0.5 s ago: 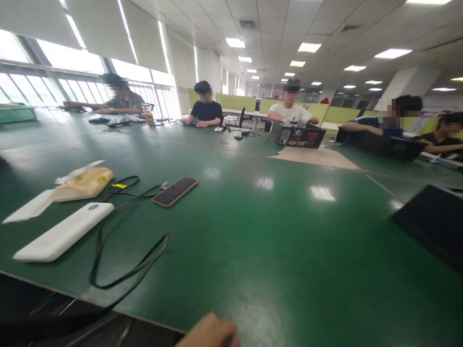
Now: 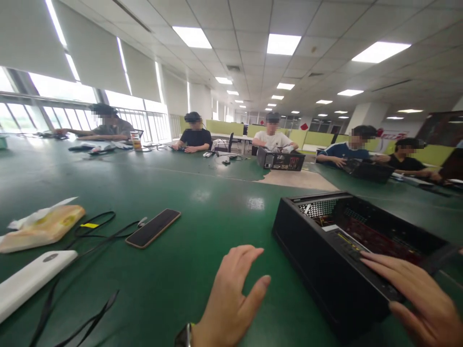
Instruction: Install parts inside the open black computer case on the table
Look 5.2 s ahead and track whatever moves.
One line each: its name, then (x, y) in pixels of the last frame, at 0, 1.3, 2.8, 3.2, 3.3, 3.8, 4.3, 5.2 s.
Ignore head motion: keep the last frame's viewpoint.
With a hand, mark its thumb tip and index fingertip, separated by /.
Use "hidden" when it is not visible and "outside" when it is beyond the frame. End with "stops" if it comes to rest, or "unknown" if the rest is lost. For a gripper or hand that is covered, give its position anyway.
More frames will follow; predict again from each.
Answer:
black computer case with red card and yellow-labelled power supply: (354, 255) (290, 257) hidden (304, 157) (301, 145) stops
right hand: (387, 297)/(369, 267) (312, 267)/(304, 257) unknown

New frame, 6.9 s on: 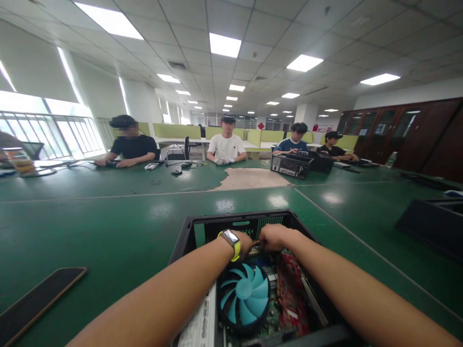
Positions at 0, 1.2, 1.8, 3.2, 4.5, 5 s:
black computer case with turquoise fan: (250, 284) (240, 235) (234, 160) stops
black computer case with black fan and grey power supply: (434, 229) (434, 229) (434, 229) (434, 229) (317, 252) (261, 270)
left hand: (242, 263)/(246, 257) (202, 245)/(196, 227) (220, 249)/(207, 263) (227, 269)/(212, 280) (206, 226)/(191, 241) (262, 222)/(258, 221)
right hand: (269, 250)/(263, 248) (240, 224)/(236, 212) (237, 259)/(242, 264) (243, 256)/(239, 248) (285, 282)/(293, 254) (246, 279)/(252, 268)

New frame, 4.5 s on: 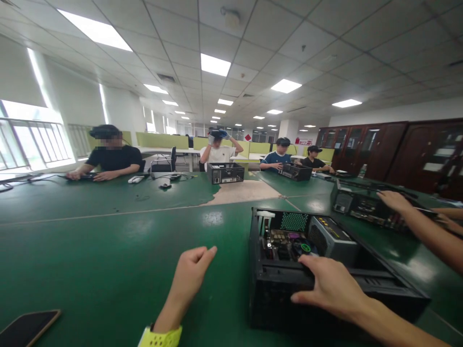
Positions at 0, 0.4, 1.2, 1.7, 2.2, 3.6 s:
black computer case with black fan and grey power supply: (322, 265) (271, 289) (271, 289) (271, 289) (271, 289) hidden
left hand: (215, 247)/(198, 264) (267, 238)/(262, 237) unknown
right hand: (296, 299)/(298, 269) (258, 301)/(260, 288) (278, 288)/(259, 268) (287, 308)/(285, 297) (288, 302)/(279, 291) unknown

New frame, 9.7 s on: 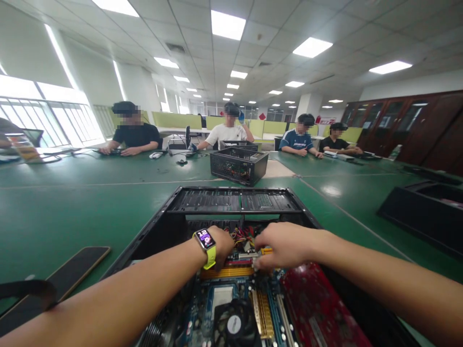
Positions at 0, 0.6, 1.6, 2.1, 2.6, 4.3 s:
black computer case with red card and yellow-labelled power supply: (427, 217) (427, 217) (427, 217) (427, 217) (427, 217) (343, 209)
large black computer case with blue motherboard: (239, 270) (239, 270) (239, 270) (239, 270) (217, 261) (239, 172)
left hand: (214, 277)/(222, 261) (213, 282)/(219, 266) (215, 283)/(221, 265) (247, 285)/(232, 281) (208, 322)/(205, 281) (335, 249)/(328, 210)
right hand: (257, 269)/(261, 256) (286, 279)/(284, 261) (285, 279)/(288, 267) outside/(309, 344) (282, 298)/(286, 287) (362, 213)/(372, 233)

